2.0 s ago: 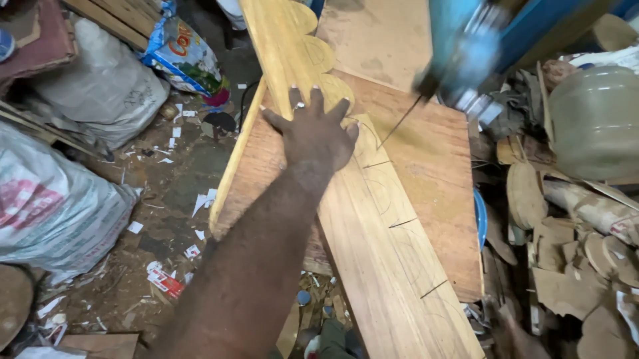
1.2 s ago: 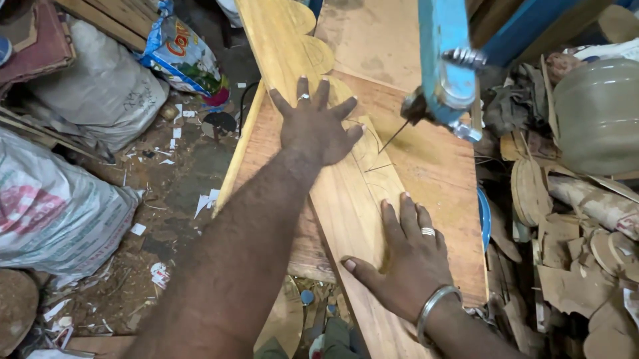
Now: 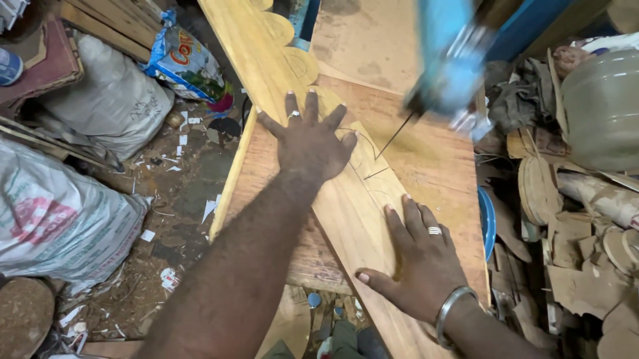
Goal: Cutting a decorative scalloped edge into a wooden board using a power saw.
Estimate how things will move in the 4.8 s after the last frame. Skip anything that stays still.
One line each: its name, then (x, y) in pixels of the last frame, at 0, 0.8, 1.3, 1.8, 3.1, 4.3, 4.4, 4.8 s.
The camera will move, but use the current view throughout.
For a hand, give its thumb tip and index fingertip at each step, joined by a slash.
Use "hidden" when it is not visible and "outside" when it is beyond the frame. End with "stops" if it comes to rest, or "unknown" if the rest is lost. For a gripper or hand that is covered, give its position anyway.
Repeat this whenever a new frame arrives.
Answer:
long wooden board with scalloped edge: (341, 189) (337, 196) (342, 202) (333, 196) (315, 179) (319, 183) stops
left hand: (352, 135)/(340, 105) (359, 151)/(347, 116) (362, 150)/(349, 118) (354, 153)/(344, 121) (326, 141)/(335, 118) (330, 138)/(336, 117) stops
right hand: (361, 275)/(390, 202) (376, 309)/(396, 220) (379, 306)/(397, 223) (380, 301)/(398, 226) (359, 290)/(396, 221) (347, 292)/(404, 226) stops

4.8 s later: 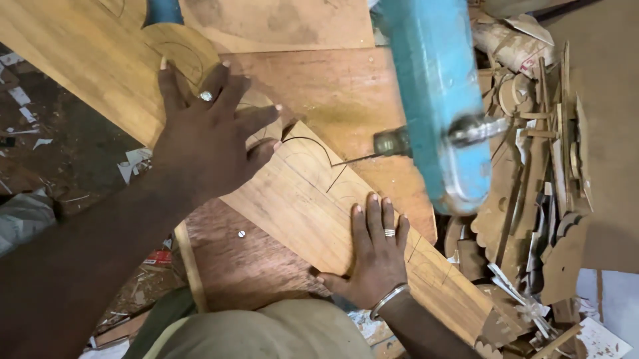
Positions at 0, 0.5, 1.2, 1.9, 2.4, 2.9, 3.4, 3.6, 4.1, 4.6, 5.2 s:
left hand: (269, 145)/(269, 109) (272, 149)/(271, 112) (279, 152)/(280, 119) (282, 154)/(280, 123) (282, 154)/(280, 120) (280, 155)/(277, 119) (279, 154)/(276, 120) (278, 156)/(274, 120) (277, 156)/(272, 121) stops
right hand: (321, 279)/(362, 206) (329, 278)/(365, 201) (333, 284)/(367, 207) (339, 284)/(368, 206) (342, 282)/(368, 203) (344, 279)/(368, 201) (347, 276)/(368, 197) (349, 275)/(368, 196) (352, 274)/(369, 194) (356, 270)/(371, 191) (360, 272)/(373, 190)

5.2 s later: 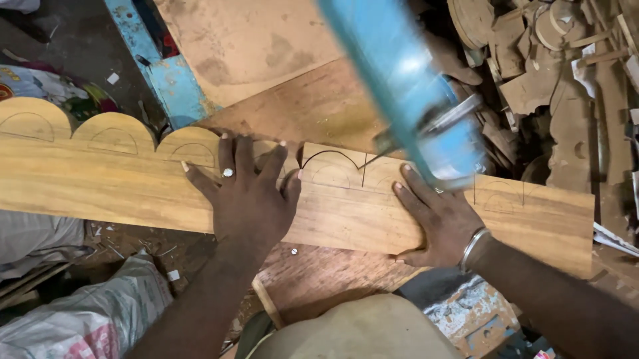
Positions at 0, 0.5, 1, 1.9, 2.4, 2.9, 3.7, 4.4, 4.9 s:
left hand: (294, 180)/(279, 148) (295, 180)/(278, 148) (292, 180)/(276, 148) (290, 178)/(274, 150) (288, 176)/(269, 149) (287, 177)/(268, 149) (285, 179)/(267, 150) (292, 200)/(275, 162) (294, 201)/(276, 162)
right hand: (406, 262)/(397, 179) (406, 259)/(395, 176) (407, 255)/(394, 175) (405, 249)/(390, 172) (404, 247)/(391, 171) (401, 247)/(392, 171) (403, 243)/(391, 168) (413, 241)/(393, 164) (414, 242)/(388, 160)

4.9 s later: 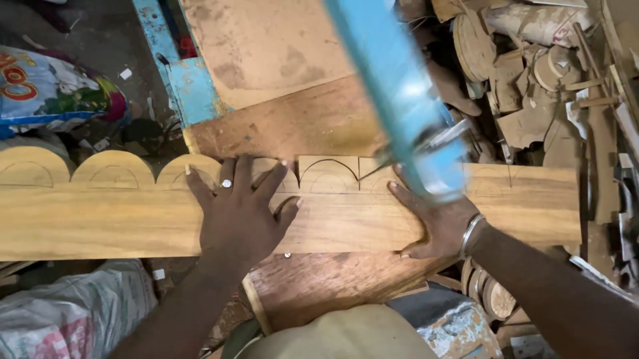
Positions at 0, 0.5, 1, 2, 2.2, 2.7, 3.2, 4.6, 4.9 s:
long wooden board with scalloped edge: (295, 217) (294, 218) (296, 219) (298, 223) (298, 225) (298, 225) (300, 227) stops
left hand: (295, 204)/(281, 165) (295, 201)/(280, 163) (296, 200)/(278, 163) (296, 208)/(276, 171) (297, 209)/(277, 171) (295, 212)/(274, 175) (297, 212)/(274, 176) (295, 214)/(270, 182) (295, 216)/(270, 184)
right hand: (407, 259)/(388, 176) (405, 254)/(390, 176) (406, 250)/(386, 173) (410, 243)/(382, 173) (411, 239)/(381, 171) (411, 239)/(380, 169) (412, 237)/(388, 178) (411, 228)/(380, 169) (412, 230)/(377, 167)

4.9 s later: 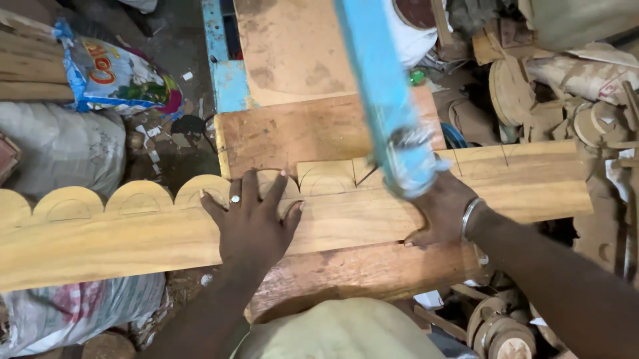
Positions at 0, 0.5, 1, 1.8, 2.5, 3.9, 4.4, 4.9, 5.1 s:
long wooden board with scalloped edge: (302, 224) (299, 227) (299, 250) (297, 249) (300, 249) (293, 250) (287, 255) (281, 256) (282, 259)
small arch-shaped wood offcut: (324, 166) (323, 155) (323, 155) (323, 155) (323, 155) (323, 155) (323, 155) (235, 109) (196, 89)
left hand: (297, 207)/(280, 174) (297, 214)/(278, 180) (303, 237)/(287, 198) (340, 238)/(335, 196) (340, 236)/(357, 208) (326, 229)/(332, 192) (294, 222)/(287, 191) (271, 153)/(269, 150) (206, 113)/(204, 114)
right hand: (410, 245)/(384, 178) (404, 252)/(384, 183) (406, 280)/(387, 210) (403, 286)/(385, 221) (403, 288)/(385, 220) (400, 290)/(381, 221) (392, 259)/(387, 212) (393, 252)/(392, 211) (393, 253)/(393, 213)

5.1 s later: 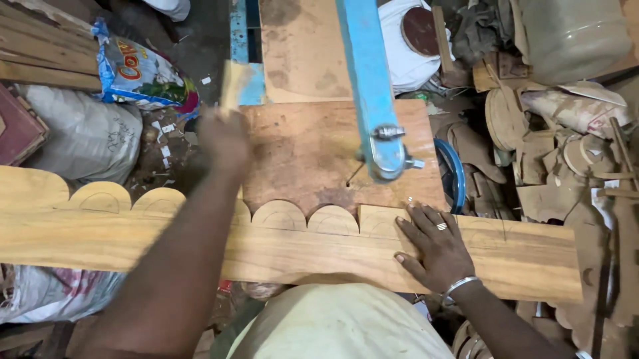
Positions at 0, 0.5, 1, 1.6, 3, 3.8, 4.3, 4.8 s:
long wooden board with scalloped edge: (292, 251) (295, 247) (290, 255) (286, 257) (289, 242) (298, 223) stops
small arch-shaped wood offcut: (234, 85) (356, 137) hidden hidden hidden hidden hidden hidden
left hand: (239, 108)/(236, 109) (385, 159)/(367, 120) (284, 240)/(259, 203) (283, 241)/(264, 200) (284, 224)/(268, 187) (285, 204)/(267, 168) (285, 199)/(265, 164) (293, 207)/(283, 166)
right hand: (397, 255)/(400, 218) (401, 255)/(403, 217) (368, 239)/(367, 214) (354, 237)/(346, 216) (380, 289)/(398, 247) (385, 254)/(397, 213) (384, 248)/(396, 207) (387, 249)/(395, 207)

